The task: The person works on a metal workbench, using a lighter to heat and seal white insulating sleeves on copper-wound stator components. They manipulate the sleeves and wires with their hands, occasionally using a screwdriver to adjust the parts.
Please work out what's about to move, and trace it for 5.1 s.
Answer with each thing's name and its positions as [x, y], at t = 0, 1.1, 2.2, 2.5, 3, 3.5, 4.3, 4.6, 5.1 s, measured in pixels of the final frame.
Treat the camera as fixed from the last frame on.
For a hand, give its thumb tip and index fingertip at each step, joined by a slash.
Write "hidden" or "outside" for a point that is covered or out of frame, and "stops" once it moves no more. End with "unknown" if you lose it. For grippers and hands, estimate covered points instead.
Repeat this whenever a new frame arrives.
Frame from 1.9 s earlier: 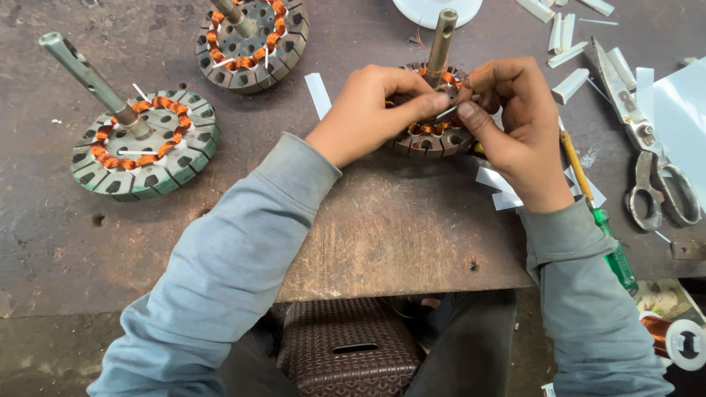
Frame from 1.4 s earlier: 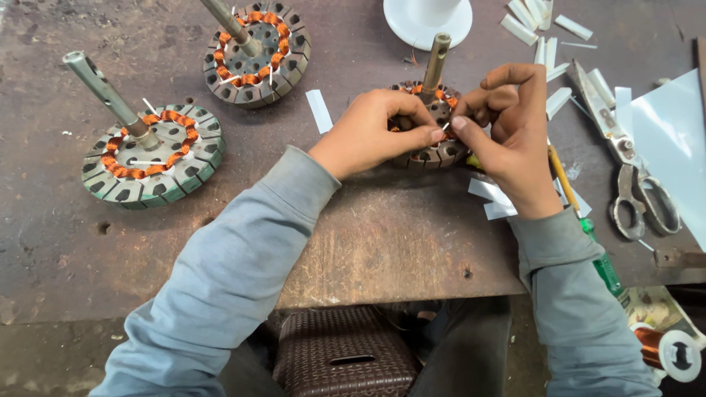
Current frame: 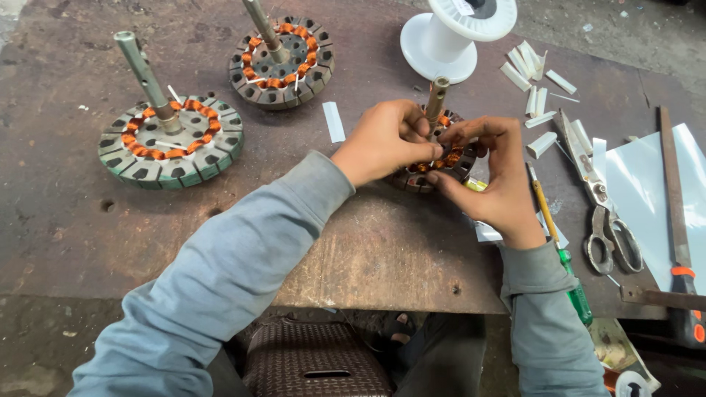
brown copper-wound stator with shaft: [431, 148] [430, 149] [431, 152] [432, 150] [422, 145] [413, 145] [419, 139] [418, 151] [446, 140]
left hand: [437, 152]/[422, 136] [433, 163]/[429, 137] [431, 166]/[435, 143] [434, 166]/[434, 139] [422, 174]/[438, 127] [406, 173]/[418, 144] [424, 140]/[438, 120] [424, 145]/[430, 119] [361, 83]/[385, 71]
right hand: [434, 178]/[471, 134] [442, 175]/[468, 150] [452, 175]/[459, 163] [454, 173]/[459, 159] [446, 179]/[455, 159] [429, 208]/[427, 198] [442, 148]/[475, 134] [436, 114]/[456, 132] [480, 91]/[486, 127]

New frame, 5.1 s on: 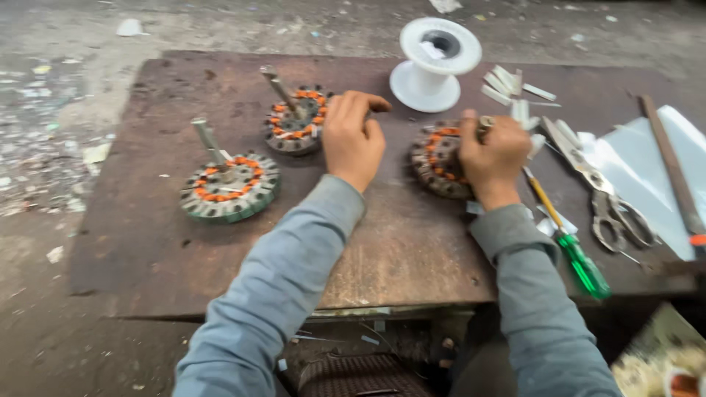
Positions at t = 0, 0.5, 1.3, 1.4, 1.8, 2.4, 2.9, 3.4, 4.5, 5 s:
brown copper-wound stator with shaft: [450, 158] [451, 152] [458, 146] [479, 146] stops
grey copper-wound stator with shaft: [300, 120] [300, 120] [339, 127] [346, 129] [357, 141] [359, 144] [370, 148] [366, 129] [368, 137] [369, 137]
left hand: [365, 122]/[381, 110] [299, 94]/[311, 86] [346, 89]/[335, 77] [353, 90]/[341, 75] [370, 99]/[361, 82] [375, 89]/[364, 80] [378, 95]/[367, 67] [370, 135]/[363, 126] [375, 137]/[365, 132] [370, 139]/[364, 134]
right hand: [466, 113]/[479, 142] [474, 103]/[483, 130] [451, 115]/[470, 111] [410, 143]/[425, 126] [380, 173]/[376, 152] [388, 149]/[385, 138] [389, 152]/[389, 135] [387, 130]/[389, 115] [382, 140]/[382, 125] [382, 138]/[381, 124]

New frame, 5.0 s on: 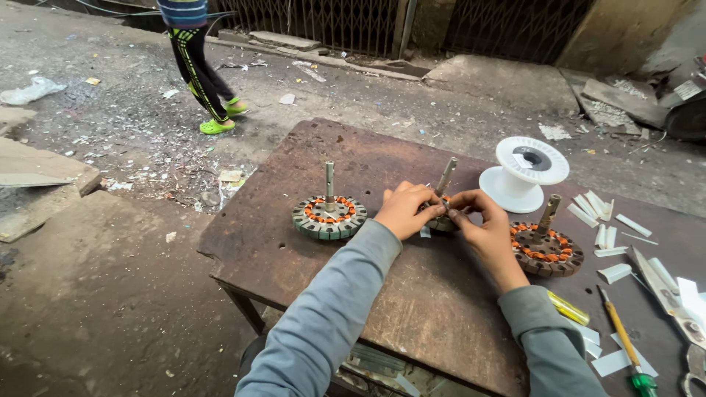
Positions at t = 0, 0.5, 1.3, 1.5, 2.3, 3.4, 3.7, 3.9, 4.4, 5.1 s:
left hand: [441, 213]/[437, 209] [435, 213]/[433, 204] [437, 212]/[435, 199] [436, 215]/[435, 199] [441, 210]/[436, 204] [443, 209]/[443, 202] [443, 203]/[440, 196] [440, 203]/[436, 196] stops
right hand: [451, 213]/[453, 202] [454, 215]/[451, 200] [457, 222]/[441, 201] [457, 226]/[439, 202] [454, 210]/[469, 191] [452, 208]/[465, 195] [444, 213]/[460, 196] [436, 215]/[455, 195] [434, 215]/[454, 193] [431, 216]/[450, 201]

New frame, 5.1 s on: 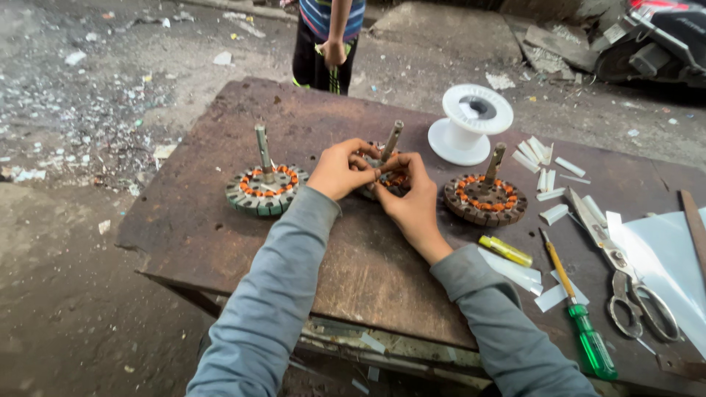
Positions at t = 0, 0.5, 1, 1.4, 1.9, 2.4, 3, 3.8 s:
left hand: [376, 173]/[377, 155] [372, 177]/[373, 159] [359, 162]/[351, 144] [363, 165]/[355, 148] [364, 164]/[352, 150] [362, 159]/[349, 148] [356, 160]/[348, 150] [364, 186]/[360, 173]
right hand: [371, 181]/[390, 164] [374, 186]/[378, 179] [376, 192]/[381, 179] [378, 197]/[373, 180] [375, 197]/[379, 178] [387, 200]/[374, 178] [379, 201]/[372, 178] [384, 208]/[374, 181]

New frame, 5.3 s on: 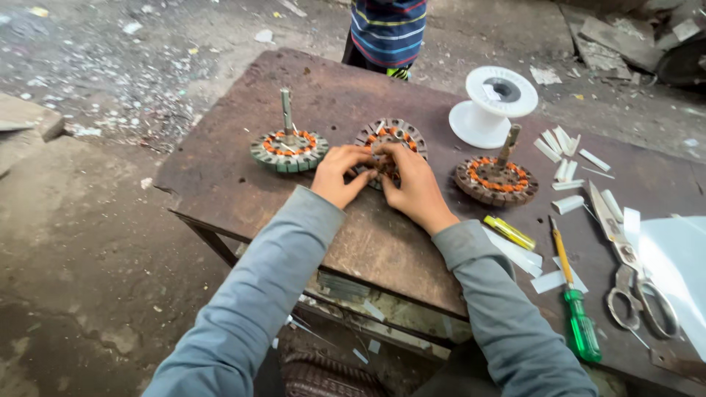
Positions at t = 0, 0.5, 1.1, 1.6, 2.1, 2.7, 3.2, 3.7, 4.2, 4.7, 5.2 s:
right hand: [382, 175]/[380, 148] [378, 175]/[381, 160] [377, 175]/[377, 165] [377, 174]/[383, 161] [384, 177]/[375, 167] [381, 175]/[385, 160] [383, 175]/[378, 164] [379, 177]/[376, 162] [384, 174]/[383, 155] [383, 176]/[384, 159] [381, 176]/[381, 164]

